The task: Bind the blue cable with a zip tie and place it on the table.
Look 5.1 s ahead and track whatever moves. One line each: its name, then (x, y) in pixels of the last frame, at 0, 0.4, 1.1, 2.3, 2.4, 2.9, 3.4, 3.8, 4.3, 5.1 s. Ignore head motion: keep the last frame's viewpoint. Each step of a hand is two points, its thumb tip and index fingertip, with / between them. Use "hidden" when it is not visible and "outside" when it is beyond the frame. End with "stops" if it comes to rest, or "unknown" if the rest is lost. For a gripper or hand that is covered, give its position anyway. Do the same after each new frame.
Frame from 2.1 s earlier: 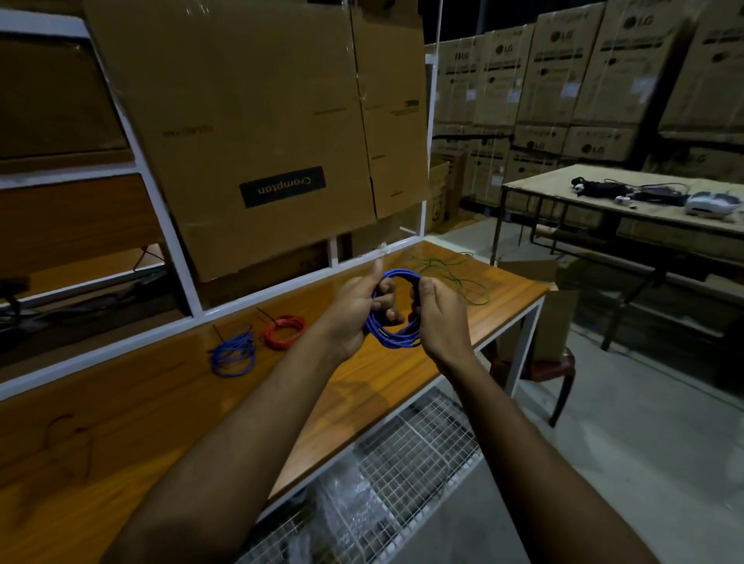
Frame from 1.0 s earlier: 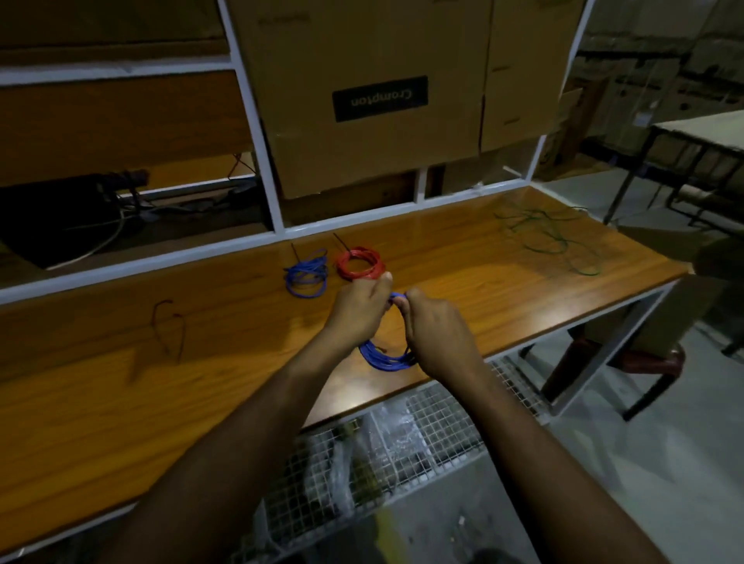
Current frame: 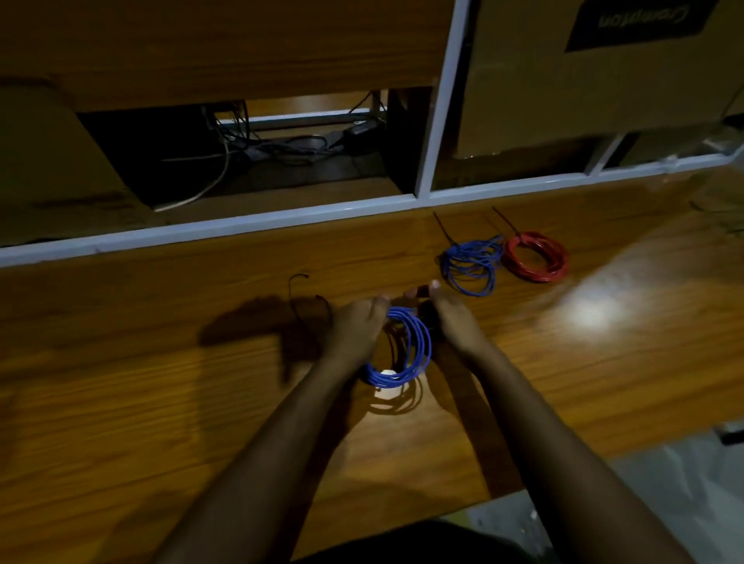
blue cable coil: (396, 347) (322, 303) (442, 342) outside outside outside outside outside outside outside
black zip tie: (329, 310) (377, 306) (473, 298) outside outside outside outside outside outside outside
left hand: (386, 290)/(385, 329) (309, 253)/(308, 283) (443, 285)/(432, 313) outside outside outside outside outside outside outside
right hand: (426, 283)/(406, 303) (324, 292)/(328, 291) (479, 293)/(480, 298) outside outside outside outside outside outside outside

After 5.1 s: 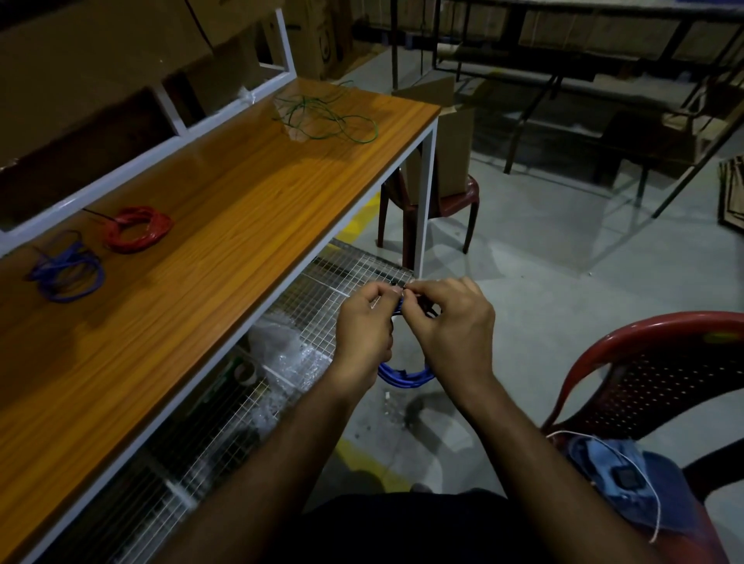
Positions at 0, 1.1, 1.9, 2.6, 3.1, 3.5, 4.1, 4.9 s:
blue cable coil: (406, 347) (412, 338) (402, 339) (395, 343) (407, 345) (408, 342) (414, 348) (426, 359)
black zip tie: (405, 292) (413, 281) (398, 332) (384, 313) (402, 319) (401, 315) (404, 313) (419, 316)
left hand: (395, 289)/(402, 303) (405, 276)/(417, 282) (403, 284)/(414, 284) (382, 287)/(394, 294) (385, 293)/(397, 300) (385, 289)/(399, 292) (391, 285)/(404, 294) (407, 292)/(419, 303)
right hand: (409, 291)/(409, 288) (416, 283)/(419, 285) (409, 277)/(403, 277) (383, 316)/(378, 298) (407, 287)/(401, 280) (404, 285)/(401, 274) (403, 286)/(401, 275) (419, 290)/(417, 283)

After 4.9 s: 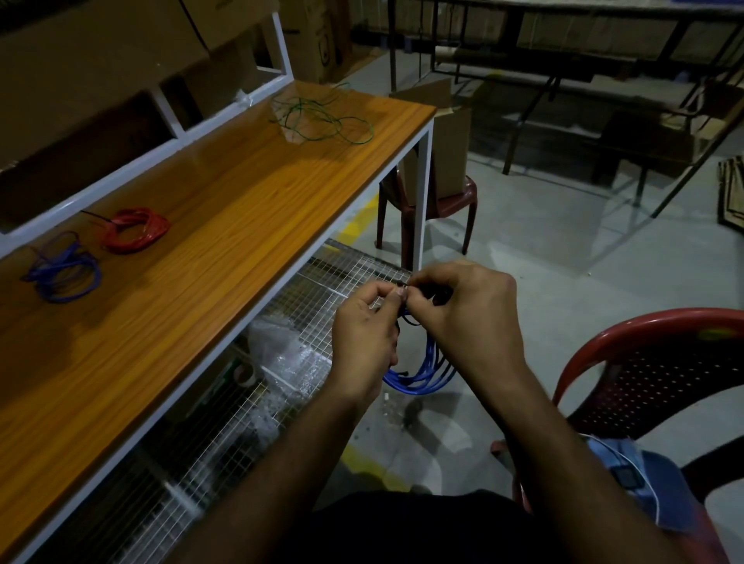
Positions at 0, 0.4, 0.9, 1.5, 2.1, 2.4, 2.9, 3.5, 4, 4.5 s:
blue cable coil: (416, 355) (419, 362) (416, 365) (413, 378) (381, 375) (374, 371) (388, 374) (379, 360) (382, 349) (355, 344)
black zip tie: (408, 312) (410, 315) (406, 321) (405, 329) (394, 327) (395, 320) (387, 307) (370, 288) (361, 273) (345, 287)
left hand: (397, 289)/(409, 299) (405, 293)/(415, 302) (395, 296)/(408, 308) (398, 306)/(410, 316) (387, 316)/(399, 316) (383, 319)/(396, 316) (379, 307)/(392, 318) (362, 299)/(368, 295) (349, 288)/(363, 305) (327, 294)/(344, 291)
right hand: (408, 286)/(406, 279) (408, 283)/(405, 276) (405, 293)/(402, 288) (405, 299)/(401, 293) (388, 314)/(392, 308) (388, 314)/(392, 310) (386, 288)/(384, 297) (368, 255)/(366, 273) (358, 224)/(357, 237) (339, 252)/(338, 268)

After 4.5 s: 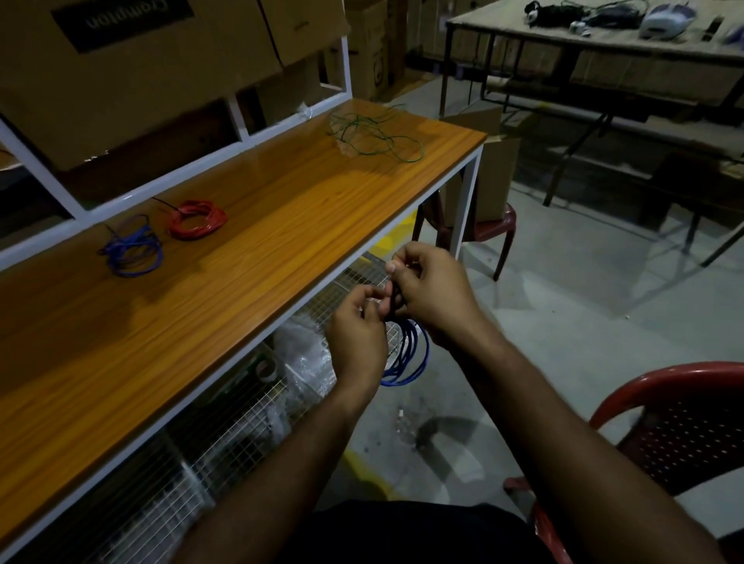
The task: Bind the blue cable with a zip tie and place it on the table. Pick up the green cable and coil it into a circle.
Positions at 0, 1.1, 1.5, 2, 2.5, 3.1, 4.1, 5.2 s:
blue cable coil: (395, 349) (306, 270) (248, 243) (252, 197) (236, 205) (182, 300) stops
black zip tie: (393, 293) (299, 206) (222, 190) (226, 156) (205, 164) (142, 266) (157, 266) (157, 266)
thin green cable: (375, 134) (375, 134) (375, 134) (375, 134) (375, 134) (375, 134) (375, 134) (354, 152)
left hand: (373, 299)/(391, 297) (281, 268)/(284, 263) (214, 236)/(211, 235) (230, 192)/(218, 190) (217, 199)/(202, 197) (134, 299)/(127, 306) (242, 214)/(250, 204) (318, 170)/(309, 171)
right hand: (392, 260)/(390, 274) (309, 229)/(301, 245) (247, 221)/(243, 225) (261, 182)/(259, 176) (245, 182)/(244, 181) (176, 279)/(181, 276) (274, 210)/(281, 203) (342, 167)/(351, 176)

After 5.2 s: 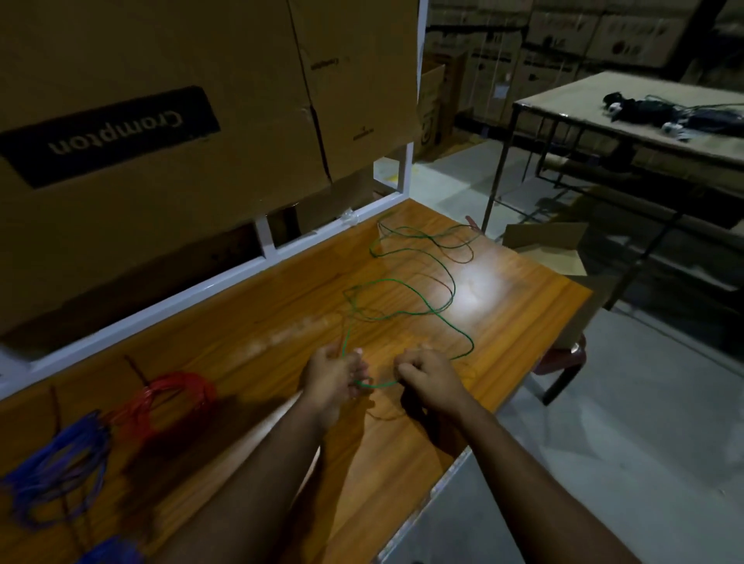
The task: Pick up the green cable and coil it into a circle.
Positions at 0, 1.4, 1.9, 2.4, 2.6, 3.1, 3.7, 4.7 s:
thin green cable: (409, 300) (411, 337) (421, 344) (432, 331) (403, 337) (474, 316) (486, 284) (397, 265)
left hand: (359, 354)/(346, 346) (219, 271)/(270, 279) (337, 122)/(408, 200) (260, 7)/(372, 51) (316, 61)/(441, 103) unknown
right hand: (398, 367)/(409, 383) (508, 446)/(464, 412) (553, 490)/(475, 437) (564, 470)/(501, 421) outside/(268, 545) unknown

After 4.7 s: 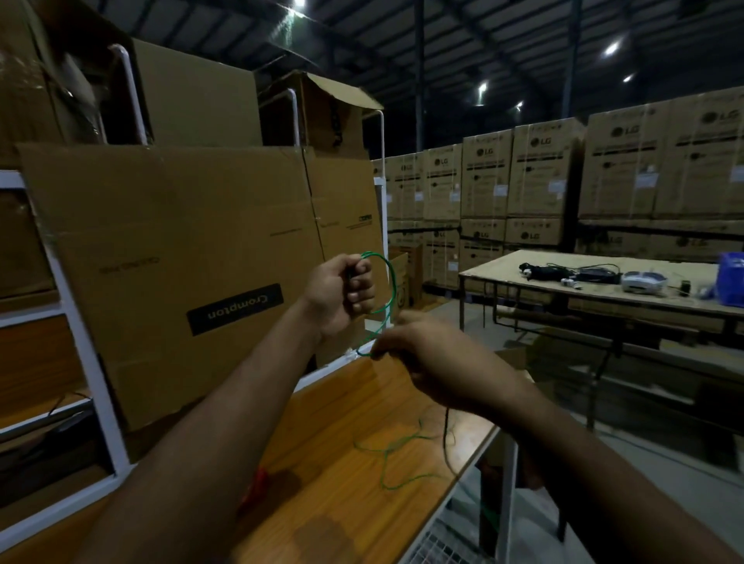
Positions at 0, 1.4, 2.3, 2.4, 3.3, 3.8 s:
thin green cable: (384, 326) (364, 288) (360, 274) (361, 312) (362, 304) (361, 302)
left hand: (359, 260)/(357, 273) (318, 244)/(312, 259) (332, 253)/(348, 272) (336, 256)/(357, 268) (334, 258)/(329, 278) (344, 266)/(343, 289)
right hand: (394, 350)/(367, 344) (400, 347)/(399, 358) (338, 308)/(327, 296) (343, 279)/(342, 266) (369, 257)/(365, 264) (379, 261)/(373, 291)

